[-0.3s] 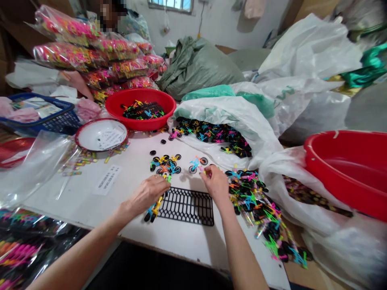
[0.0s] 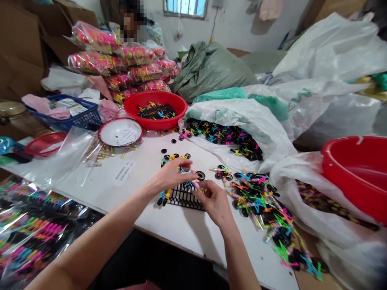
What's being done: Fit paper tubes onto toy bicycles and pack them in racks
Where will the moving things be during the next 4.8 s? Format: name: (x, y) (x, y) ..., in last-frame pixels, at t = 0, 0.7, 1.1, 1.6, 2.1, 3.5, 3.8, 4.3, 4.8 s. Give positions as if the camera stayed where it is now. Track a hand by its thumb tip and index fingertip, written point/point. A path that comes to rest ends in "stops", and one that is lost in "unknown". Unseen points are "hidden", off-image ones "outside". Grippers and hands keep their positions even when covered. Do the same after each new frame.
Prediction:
blue toy bicycle: (195, 175) (184, 196) (174, 196) (173, 188) (170, 194) hidden hidden hidden hidden
left hand: (195, 176)/(192, 166) (168, 200)/(176, 196) (174, 203)/(178, 195) (174, 198)/(173, 202) (156, 196)/(158, 185) (156, 196)/(154, 196) (154, 193)/(153, 196) (157, 197)/(155, 194) (153, 198)/(155, 195)
right hand: (196, 191)/(198, 189) (175, 196)/(174, 199) (177, 203)/(172, 200) (175, 199)/(172, 199) (173, 201)/(170, 200) (174, 194)/(175, 186) (172, 196)/(175, 187) stops

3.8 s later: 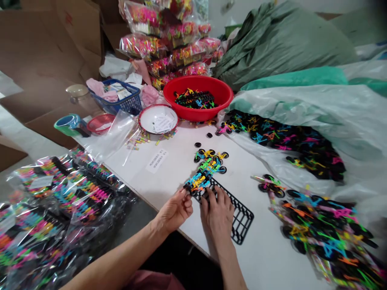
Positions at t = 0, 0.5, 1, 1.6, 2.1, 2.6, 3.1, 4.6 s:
black plastic rack: (224, 208) (222, 208) (223, 207) (226, 208) (228, 218) (226, 219) (227, 216) (219, 218)
green toy bicycle: (272, 185) (272, 185) (272, 185) (257, 173) (238, 178) (222, 188) (210, 180) hidden
yellow toy bicycle: hidden hidden hidden hidden (258, 176) (258, 176) (258, 176) (210, 198)
left hand: (187, 190)/(184, 192) (189, 196)/(187, 191) (185, 195)/(186, 192) (213, 180)/(214, 182) (212, 188)/(216, 187) (211, 187)/(217, 189) (215, 193)/(218, 192) (209, 211)/(215, 209)
right hand: (204, 197)/(208, 187) (204, 197)/(208, 188) (203, 199)/(206, 189) (252, 185)/(245, 183) (245, 186)/(247, 189) (213, 191)/(212, 190) (209, 192)/(204, 190) (201, 205)/(199, 202)

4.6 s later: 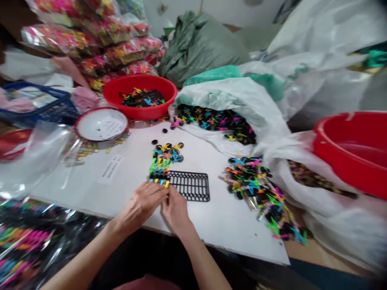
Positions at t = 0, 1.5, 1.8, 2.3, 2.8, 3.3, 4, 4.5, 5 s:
yellow toy bicycle: (166, 185) (156, 205) (156, 205) (156, 205) (156, 205) (156, 205) hidden hidden hidden
green toy bicycle: hidden (178, 160) (172, 170) (182, 178) (168, 172) (165, 168) stops
blue toy bicycle: hidden (225, 155) (225, 155) (225, 155) (225, 155) (225, 155) (196, 165) (178, 183) (180, 197)
pink toy bicycle: hidden (238, 148) (238, 148) (238, 148) (238, 148) (222, 154) (204, 161) (201, 161) (201, 161)
left hand: (166, 197)/(172, 193) (177, 170)/(171, 171) (172, 176)/(164, 173) (165, 181)/(173, 181) (171, 182)/(176, 182) (171, 186)/(176, 185) (159, 186)/(166, 181) (167, 188)/(166, 169) (171, 189)/(169, 178)
right hand: (165, 196)/(163, 194) (183, 175)/(185, 174) (181, 181)/(181, 180) (172, 183)/(171, 181) (169, 185)/(166, 185) (233, 150)/(230, 150) (206, 168)/(205, 165) (180, 192)/(185, 194) (177, 202)/(182, 201)

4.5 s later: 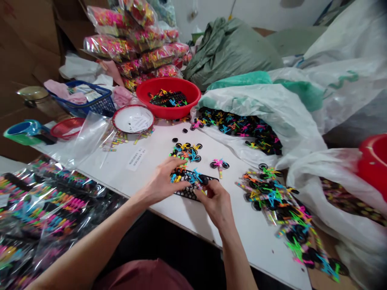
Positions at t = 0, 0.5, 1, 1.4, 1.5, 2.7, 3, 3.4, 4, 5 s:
blue toy bicycle: (197, 179) (201, 191) (185, 189) (183, 184) (183, 184) (183, 187) stops
pink toy bicycle: (220, 164) (220, 164) (220, 164) (220, 164) (220, 164) (210, 162) (206, 168) (192, 165) (198, 165) (198, 165)
green toy bicycle: (269, 171) (269, 171) (269, 171) (269, 171) (269, 171) (269, 171) (269, 171) (269, 171) (269, 171) (219, 166)
left hand: (188, 182)/(188, 164) (193, 182)/(191, 173) (177, 191)/(186, 188) (184, 196)/(187, 194) (183, 197)/(186, 196) (188, 167)/(191, 170) (186, 169)/(191, 169) (191, 172)/(192, 165) (193, 177)/(193, 176) (195, 178)/(199, 179)
right hand: (198, 188)/(202, 191) (194, 197)/(198, 197) (182, 192)/(179, 189) (184, 193)/(179, 192) (184, 193)/(179, 192) (208, 170)/(210, 173) (195, 172)/(196, 174) (188, 174)/(185, 171) (224, 175)/(220, 170) (216, 176)/(215, 177)

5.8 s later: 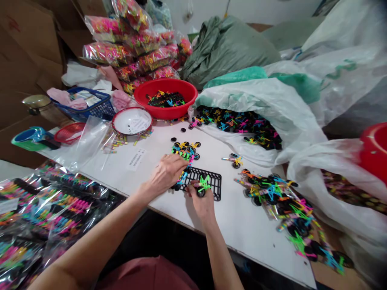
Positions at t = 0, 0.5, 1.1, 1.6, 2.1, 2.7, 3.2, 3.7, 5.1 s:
green toy bicycle: (204, 185) (191, 187) (186, 187) (186, 187) (186, 187) (186, 187) (186, 187) (186, 187) hidden
yellow and blue toy bicycle: (235, 161) (235, 161) (226, 158) (216, 161) (197, 168) stops
orange toy bicycle: (249, 176) (249, 176) (249, 176) (249, 176) (249, 176) (249, 176) hidden hidden (195, 196)
left hand: (188, 170)/(190, 168) (192, 193)/(194, 187) (187, 159)/(192, 156) (194, 170)/(195, 171) (197, 172)/(200, 164) (197, 170)/(195, 172) (191, 155)/(194, 153) (197, 172)/(198, 171) (194, 200)/(197, 192)
right hand: (188, 185)/(187, 187) (190, 194)/(185, 191) (227, 163)/(220, 162) (210, 164)/(212, 165) (197, 178)/(194, 173) (194, 176)/(191, 175) (246, 170)/(242, 168) unknown

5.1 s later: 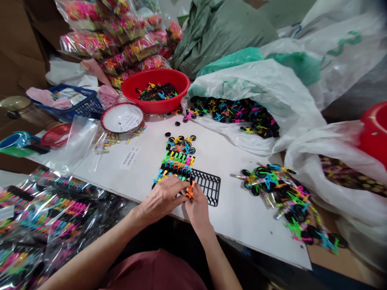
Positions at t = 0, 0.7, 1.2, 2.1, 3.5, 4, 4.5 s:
orange toy bicycle: (190, 191) (181, 187) (181, 187) (181, 187) (181, 187) (181, 187) hidden
yellow toy bicycle: hidden hidden (239, 176) (232, 161) (188, 162) (188, 162) hidden
blue toy bicycle: hidden hidden hidden (246, 156) hidden (213, 161) (204, 160)
left hand: (189, 195)/(193, 186) (189, 195)/(192, 191) (183, 197)/(190, 193) (186, 167)/(189, 170) (189, 171)/(191, 172) (187, 175)/(190, 175) (194, 163)/(190, 160)
right hand: (190, 194)/(184, 189) (241, 176)/(234, 174) (236, 184)/(235, 183) (224, 174)/(224, 175) (234, 151)/(230, 150) (218, 170)/(217, 169) (201, 170)/(203, 167)

